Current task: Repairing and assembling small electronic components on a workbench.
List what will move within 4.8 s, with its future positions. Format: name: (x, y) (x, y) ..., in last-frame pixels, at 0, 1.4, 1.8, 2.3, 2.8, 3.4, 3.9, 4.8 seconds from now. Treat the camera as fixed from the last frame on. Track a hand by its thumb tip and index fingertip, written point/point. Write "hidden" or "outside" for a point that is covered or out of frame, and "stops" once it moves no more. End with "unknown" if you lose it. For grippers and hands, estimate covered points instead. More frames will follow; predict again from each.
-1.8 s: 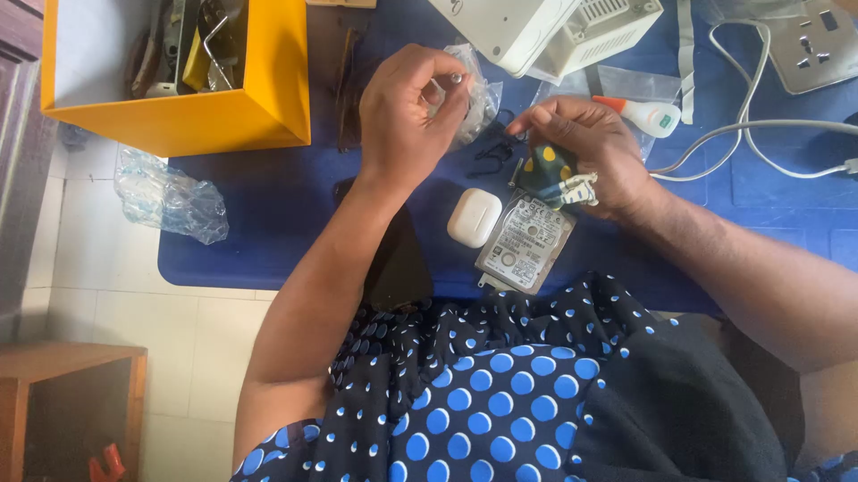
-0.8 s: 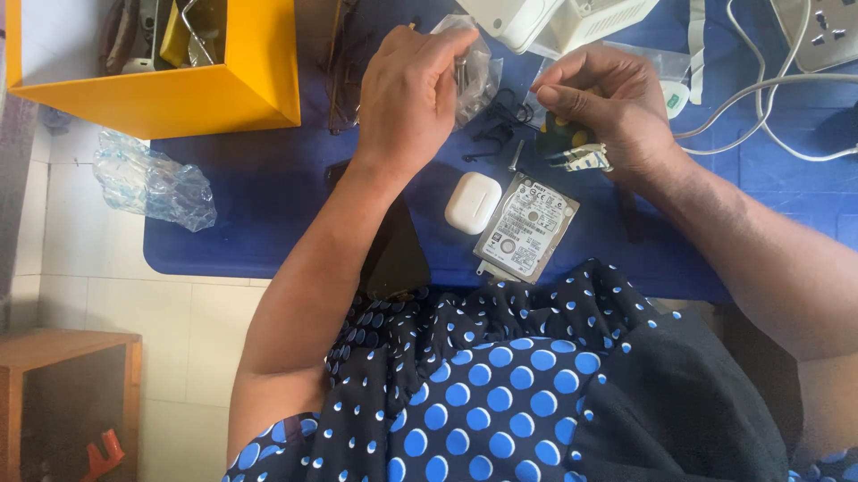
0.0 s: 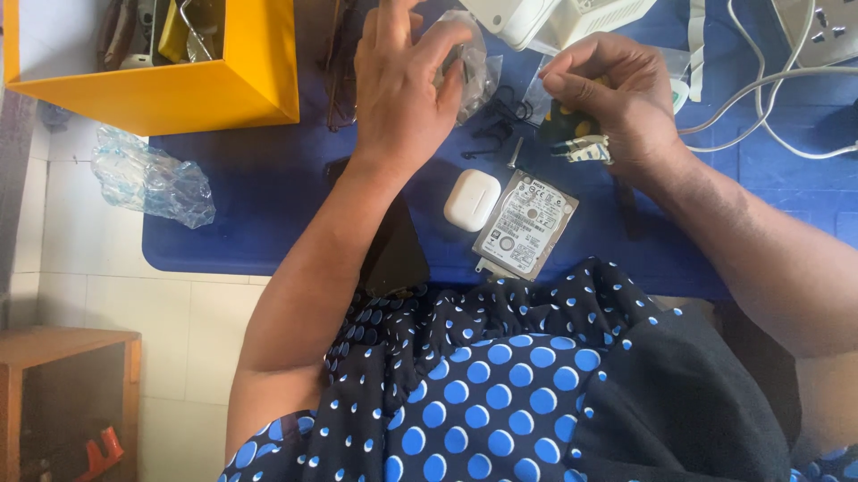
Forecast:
patterned cloth scrap: (571, 134) hidden hidden (553, 146) (578, 152) (563, 170) (557, 175) (568, 157)
small silver screw: (516, 153) (507, 159) (505, 157) (504, 145) (520, 111) (517, 116) (525, 115) (520, 107)
left hand: (457, 66)/(464, 38) (484, 65)/(486, 49) (492, 69)/(490, 57) (496, 77)/(495, 64) (537, 132)/(520, 99) (528, 124)/(511, 122) (531, 127)/(519, 113) (519, 114)/(509, 104)
right hand: (552, 86)/(554, 84) (524, 164)/(517, 145) (523, 165)/(517, 145) (520, 158)/(518, 136) (534, 122)/(532, 108) (527, 142)/(522, 127) (521, 144)/(518, 139) (533, 112)/(535, 107)

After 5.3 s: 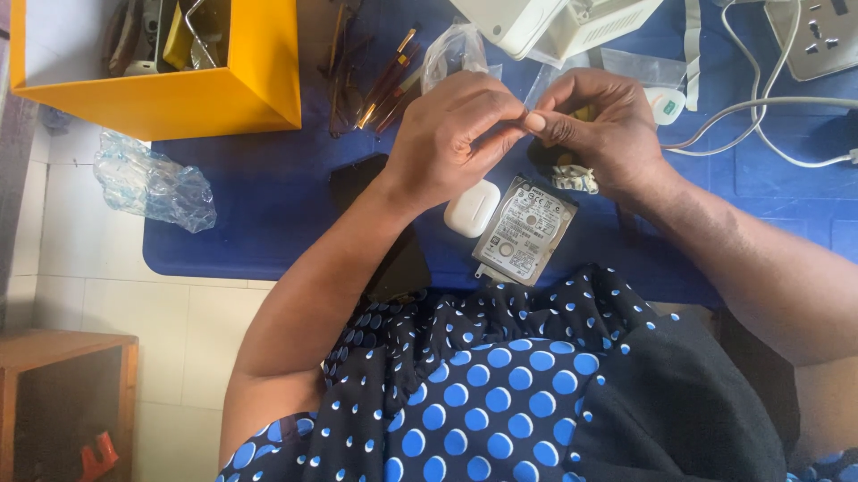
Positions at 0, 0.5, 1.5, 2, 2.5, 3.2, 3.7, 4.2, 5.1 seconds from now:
patterned cloth scrap: (568, 163) (568, 164) (574, 148) (549, 128) (543, 120) (544, 120) (549, 120) (548, 122) (561, 101)
small silver screw: (521, 122) (528, 125) (542, 151) (524, 120) (519, 113) (516, 106) (520, 111) stops
left hand: (524, 131)/(519, 114) (530, 130)/(522, 114) (539, 162)/(540, 149) (522, 125)/(522, 106) (526, 118)/(524, 106) (517, 112)/(520, 100) (521, 115)/(523, 100) (528, 117)/(529, 98) (528, 121)/(526, 88)
right hand: (534, 124)/(541, 121) (539, 116)/(537, 123) (558, 84)/(582, 80) (561, 93)/(533, 104) (554, 96)/(528, 116) (547, 104)/(523, 109) (542, 124)/(533, 94) (532, 137)/(524, 108) (556, 112)/(553, 90)

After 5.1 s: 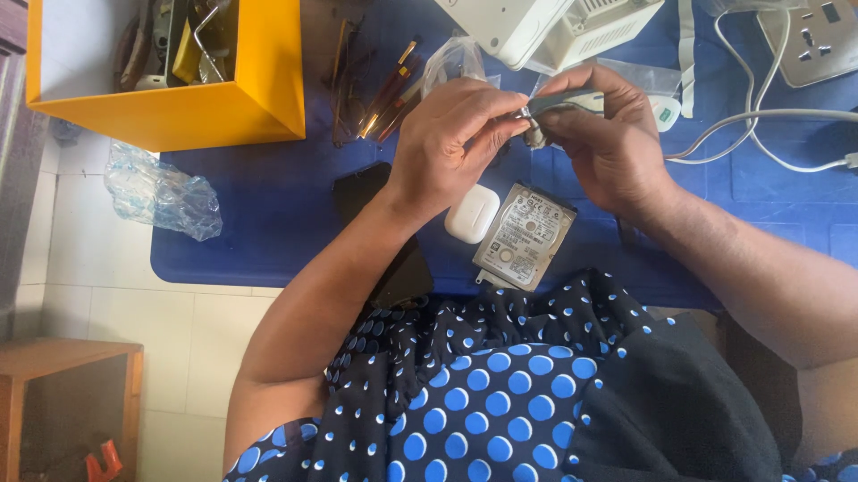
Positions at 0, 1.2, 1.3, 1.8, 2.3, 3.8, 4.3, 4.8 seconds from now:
patterned cloth scrap: (558, 107) (560, 111) (563, 112) (581, 104) (575, 111) (572, 111) (567, 116) (533, 186)
left hand: (525, 127)/(523, 95) (509, 126)/(520, 93) (511, 128)/(522, 98) (515, 125)/(518, 103) (508, 126)/(513, 109) (509, 128)/(517, 106) (521, 130)/(522, 110) (518, 128)/(525, 100)
right hand: (554, 117)/(550, 96) (544, 122)/(543, 96) (539, 127)/(540, 96) (544, 120)/(549, 94) (535, 133)/(543, 108) (536, 130)/(541, 109) (530, 141)/(536, 111) (510, 168)/(507, 142)

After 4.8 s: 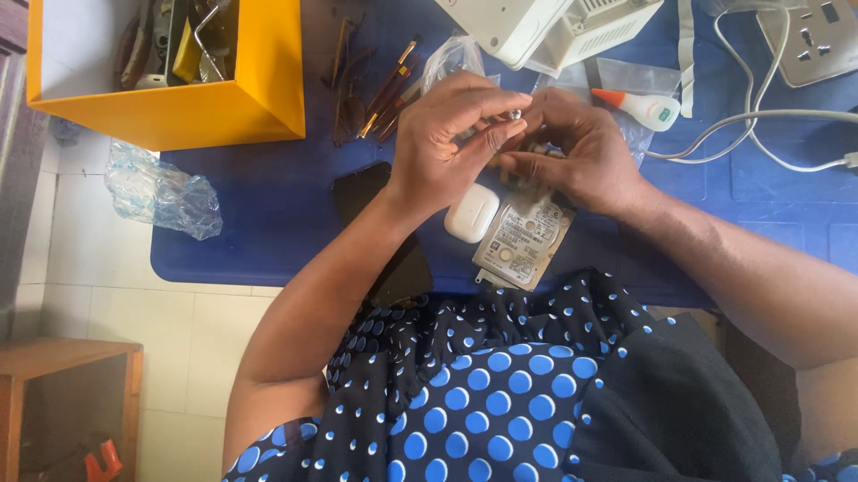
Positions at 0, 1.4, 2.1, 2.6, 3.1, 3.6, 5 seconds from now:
patterned cloth scrap: (532, 185) (523, 187) (523, 187) (523, 187) (528, 204) (536, 193) (536, 193)
small silver screw: (515, 115) (525, 112) (478, 85) (459, 89) (452, 83) hidden hidden
left hand: (517, 127)/(523, 98) (518, 123)/(517, 101) (484, 94)/(475, 83) (462, 97)/(449, 83) (455, 90)/(459, 74) (469, 92)/(471, 76) (493, 97)/(489, 88)
right hand: (509, 167)/(506, 141) (550, 109)/(520, 122) (520, 146)/(509, 133) (513, 152)/(510, 142) (499, 191)/(507, 180) (520, 147)/(523, 140) (530, 119)/(537, 110)

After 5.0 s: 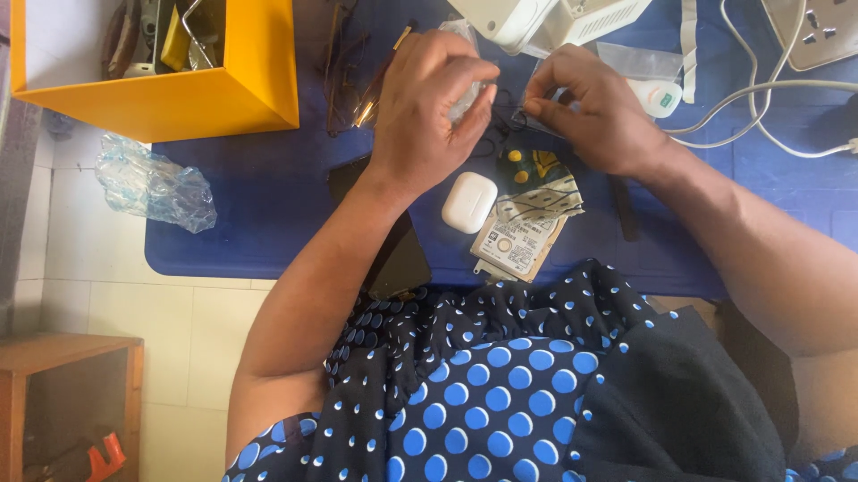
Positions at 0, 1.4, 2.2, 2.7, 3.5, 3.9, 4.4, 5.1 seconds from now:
patterned cloth scrap: (538, 185) (524, 188) (554, 110) (550, 116) (553, 118) (541, 123) (517, 110) (521, 120)
small black hook clip: (520, 112) (500, 82) (516, 114) (522, 110) (524, 107) (517, 91) (512, 90) (520, 98)
left hand: (492, 86)/(488, 76) (495, 86)/(491, 79) (507, 121)/(505, 109) (514, 117)/(510, 112) (515, 121)/(516, 117) (501, 105)/(504, 103) (504, 105)/(504, 92) (512, 110)/(513, 104)
right hand: (530, 109)/(537, 100) (507, 225)/(489, 174) (525, 136)/(550, 80) (530, 130)/(533, 104) (542, 115)/(546, 99) (528, 117)/(528, 99) (530, 122)/(551, 71) (532, 126)/(536, 106)

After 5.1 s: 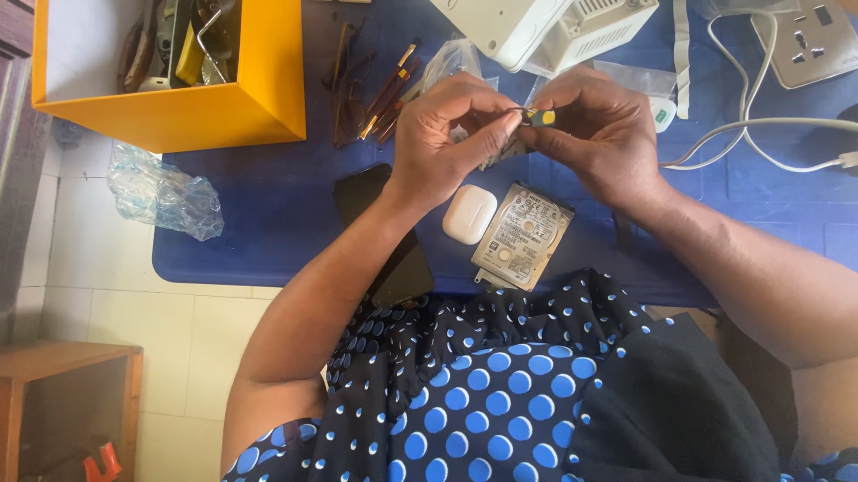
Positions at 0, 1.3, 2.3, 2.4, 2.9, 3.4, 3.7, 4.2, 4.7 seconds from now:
patterned cloth scrap: (520, 131) (523, 118) (518, 125) (519, 122) (518, 122) (519, 122) (517, 122) (527, 110) (575, 147)
small black hook clip: (519, 110) (455, 63) (491, 99) (475, 84) (448, 77) (453, 89) hidden hidden hidden
left hand: (511, 122)/(512, 116) (454, 76)/(446, 86) (483, 103)/(477, 114) (472, 92)/(466, 106) (443, 78)/(431, 85) (441, 90)/(435, 89) (432, 89)/(427, 87) (453, 95)/(457, 83) (489, 137)/(497, 123)
right hand: (531, 137)/(535, 118) (553, 105)/(560, 87) (541, 115)/(551, 95) (542, 113)/(552, 93) (543, 112)/(550, 94) (543, 113)/(551, 94) (542, 112)/(550, 93) (553, 103)/(559, 86) (602, 105)/(583, 119)

